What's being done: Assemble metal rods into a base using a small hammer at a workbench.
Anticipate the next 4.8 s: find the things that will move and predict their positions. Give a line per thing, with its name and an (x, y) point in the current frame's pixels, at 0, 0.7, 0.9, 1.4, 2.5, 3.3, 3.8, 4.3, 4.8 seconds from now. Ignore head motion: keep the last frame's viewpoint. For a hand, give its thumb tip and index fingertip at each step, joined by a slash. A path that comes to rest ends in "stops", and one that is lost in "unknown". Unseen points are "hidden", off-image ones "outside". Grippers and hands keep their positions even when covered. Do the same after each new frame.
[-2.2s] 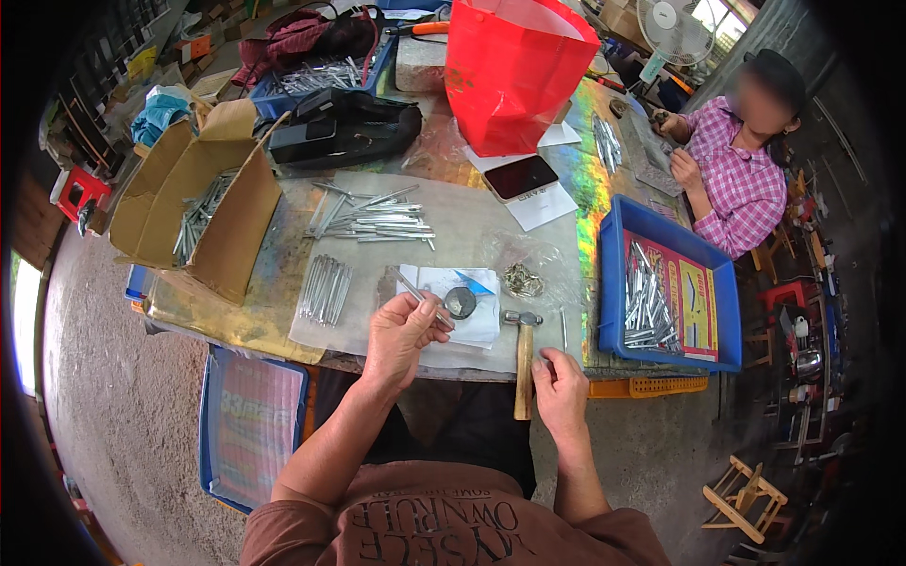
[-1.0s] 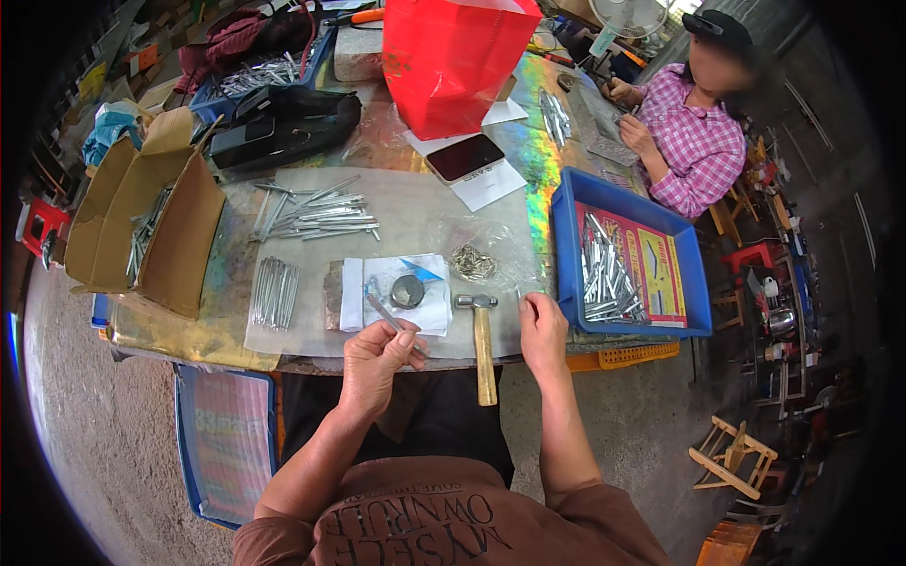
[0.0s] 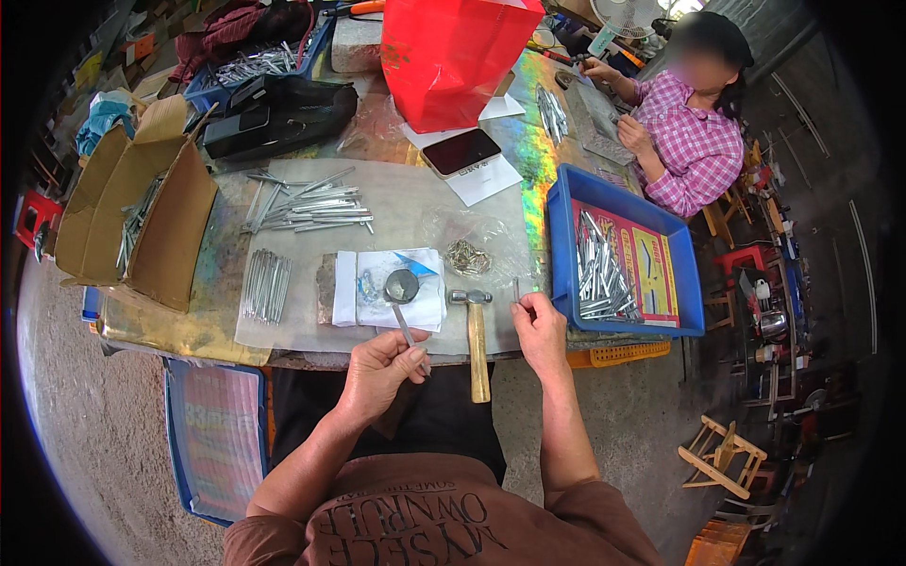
flat silver metal rod: (408, 335) (435, 363) (436, 366) (435, 365) (438, 373) (438, 369) (434, 355) (427, 324) (434, 318)
flat silver metal rod: (517, 296) (456, 356) (446, 357) (440, 360) (443, 369) (439, 357) (437, 350) (433, 320) (441, 316)
left hand: (421, 351)/(427, 339) (443, 383)/(447, 351) (444, 384)/(451, 352) (443, 386)/(451, 354) (445, 393)/(455, 365) (444, 387)/(453, 359) (443, 373)/(451, 349) (439, 344)/(447, 318) (446, 336)/(450, 313)
right hand: (516, 308)/(520, 305) (453, 363)/(463, 363) (445, 365)/(451, 367) (444, 366)/(443, 372) (445, 375)/(446, 380) unknown

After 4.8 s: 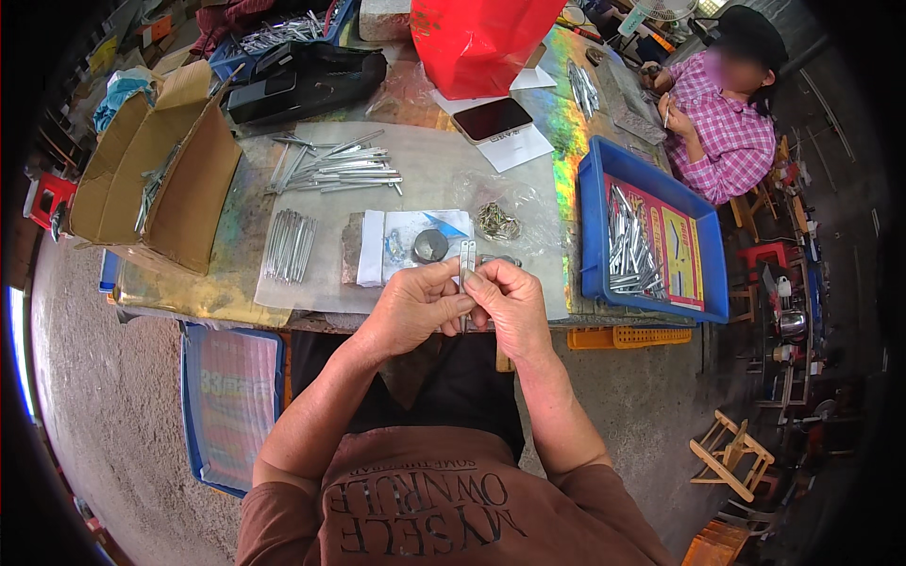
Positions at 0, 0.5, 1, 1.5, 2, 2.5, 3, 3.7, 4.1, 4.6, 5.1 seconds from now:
flat silver metal rod: (463, 280) (469, 283) (406, 297) (270, 252) hidden hidden hidden hidden hidden hidden hidden
flat silver metal rod: (471, 276) (478, 277) (546, 279) (546, 265) (545, 277) stops
flat silver metal rod: hidden hidden hidden hidden hidden hidden hidden (433, 311) (452, 348) (430, 346) (419, 326)
left hand: (475, 299)/(479, 276) (480, 302)/(484, 270) (415, 316)/(417, 283) (280, 274)/(273, 255) (284, 254)/(273, 249) (288, 214)/(287, 210) (320, 196)/(319, 189) (413, 321)/(409, 311) (447, 362)/(447, 348) (435, 362)/(434, 350) (425, 342)/(429, 337)
right hand: (471, 275)/(471, 290) (478, 278)/(478, 292) (544, 285)/(549, 292) (548, 271)/(554, 276) (561, 279)/(564, 281) (561, 284)/(562, 288) (552, 291)/(554, 293) (492, 335)/(492, 307) (498, 309)/(491, 300) (510, 240)/(510, 237) (514, 237)/(516, 232)

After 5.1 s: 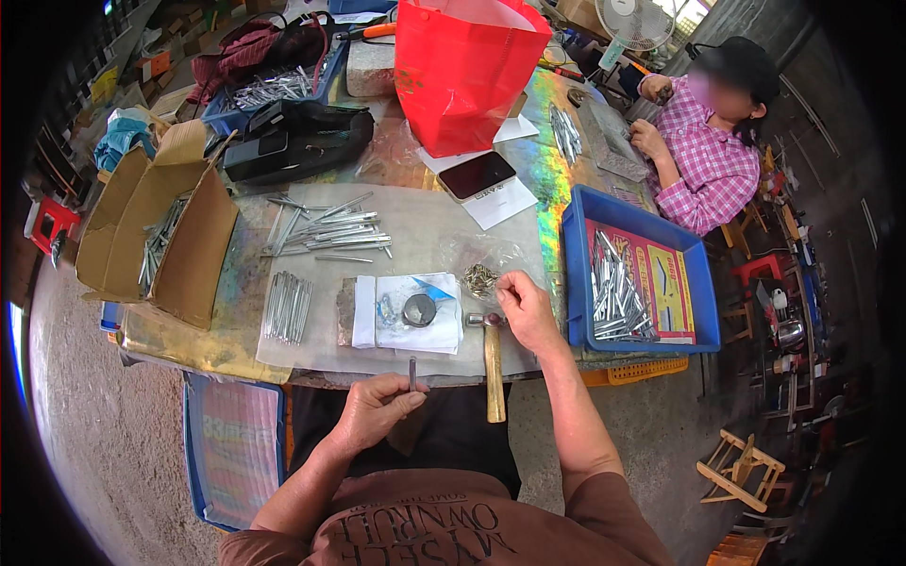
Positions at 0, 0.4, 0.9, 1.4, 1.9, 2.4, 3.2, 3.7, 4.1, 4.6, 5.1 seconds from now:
flat silver metal rod: (412, 382) (400, 344) (392, 344) (394, 347) (381, 338) (397, 295) (414, 298) (423, 298) (430, 299) (428, 297) (380, 283)
small wooden-handled hammer: (493, 364) (493, 364) (493, 364) (493, 364) (482, 369) (492, 365) (509, 359) (495, 294) (472, 309) (512, 360) (492, 361)
left hand: (418, 397)/(422, 392) (416, 361)/(422, 353) (403, 352)/(412, 349) (411, 358)/(414, 364) (394, 340)/(397, 346) (410, 301)/(411, 298) (419, 309)/(419, 302) (424, 310)/(423, 304) (430, 312)/(428, 302) (428, 312)/(426, 303) (394, 290)/(399, 294)
right hand: (500, 294)/(502, 289) (462, 347)/(469, 335) (433, 377)/(442, 361) (434, 372)/(448, 356) (491, 355)/(499, 343) (487, 379)/(510, 343) (508, 378)/(509, 349) (533, 350)/(541, 293) (523, 345)/(515, 289) (521, 382)/(522, 348) (497, 374)/(504, 344)

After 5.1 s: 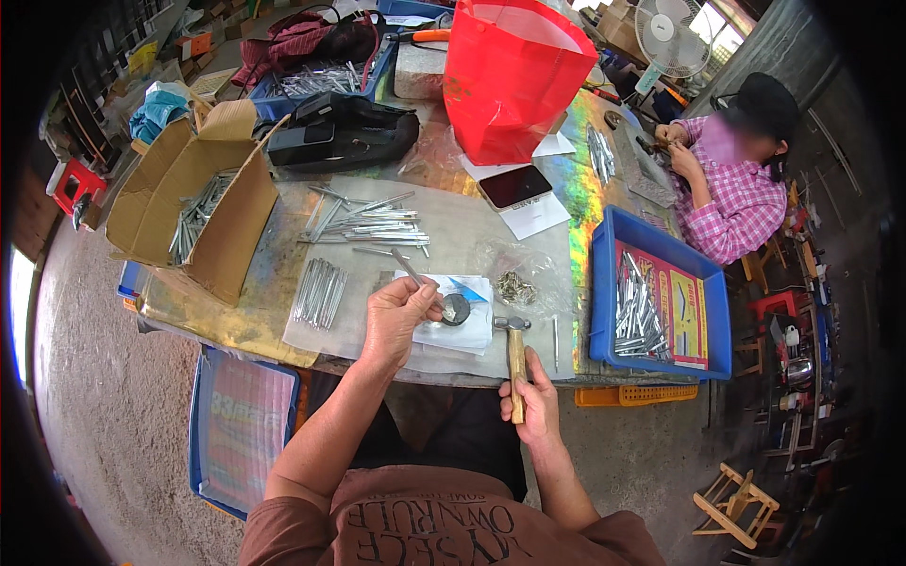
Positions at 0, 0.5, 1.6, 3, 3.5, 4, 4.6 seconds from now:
flat silver metal rod: (416, 279) (379, 289) (318, 282) hidden hidden hidden hidden
flat silver metal rod: hidden hidden hidden (453, 395) (428, 364) (422, 365) (421, 369)
left hand: (430, 287)/(434, 291) (393, 299)/(397, 301) (326, 285)/(319, 276) (459, 407)/(468, 391) (443, 376)/(446, 375) (436, 378)/(438, 376) (435, 381)/(435, 378)
right hand: (519, 379)/(527, 351) (524, 376)/(531, 356) (530, 377)/(528, 366) (489, 395)/(478, 402) (522, 299)/(522, 297) stops

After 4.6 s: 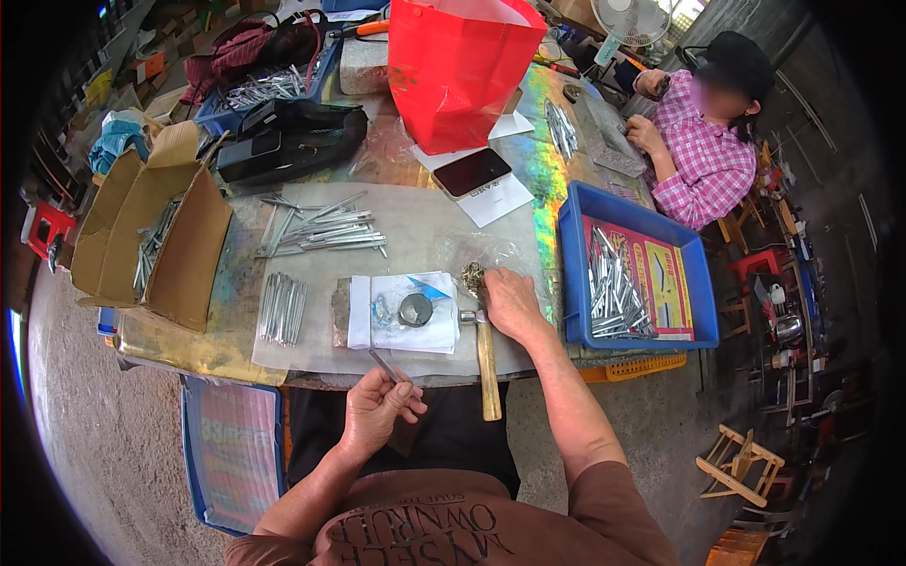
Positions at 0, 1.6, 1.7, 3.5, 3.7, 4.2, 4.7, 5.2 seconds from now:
flat silver metal rod: (392, 374) (411, 356) (411, 356) (393, 356) stops
left hand: (407, 385)/(407, 381) (424, 369)/(424, 374) (423, 369)/(423, 374) (405, 365)/(408, 366) stops
right hand: (495, 290)/(492, 285) (433, 370)/(431, 377) (432, 370)/(430, 377) (432, 382)/(435, 395) (431, 382)/(436, 395) (428, 377)/(432, 390) stops

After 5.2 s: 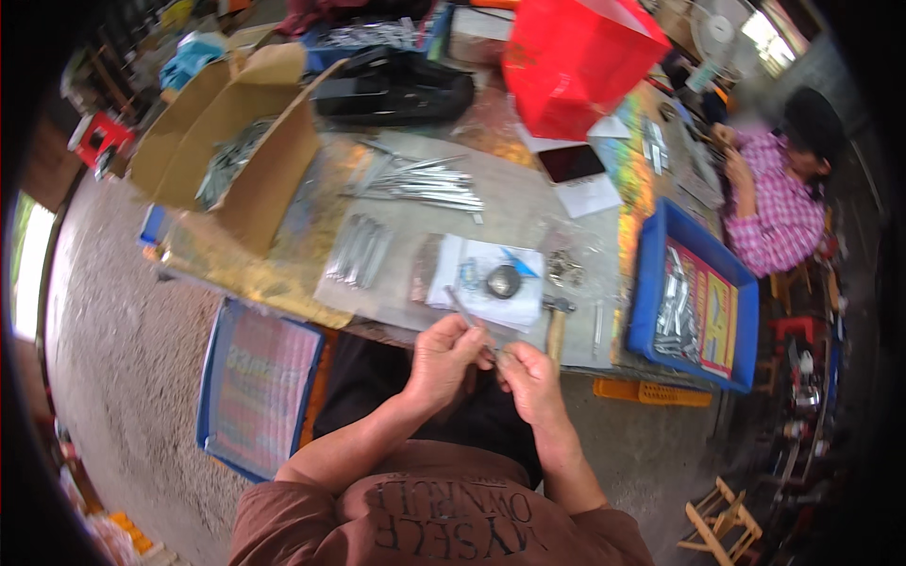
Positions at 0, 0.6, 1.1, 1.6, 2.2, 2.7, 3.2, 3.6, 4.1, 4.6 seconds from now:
flat silver metal rod: (470, 320) (477, 327) (458, 326) (443, 334) (447, 340) (446, 339) (429, 339) stops
left hand: (480, 330)/(483, 331) (484, 339)/(489, 339) (466, 342)/(472, 342) (452, 350)/(458, 350) (450, 352)/(458, 355) (452, 353)/(459, 357) (434, 342)/(440, 347) (437, 343)/(442, 348) (438, 348)/(444, 351) (440, 354)/(445, 352)
right hand: (500, 354)/(496, 363) (501, 355)/(499, 367) (485, 359)/(487, 371) (474, 365)/(478, 380) (477, 369)/(478, 382) (478, 371)/(477, 383) (469, 372)/(467, 384) stops

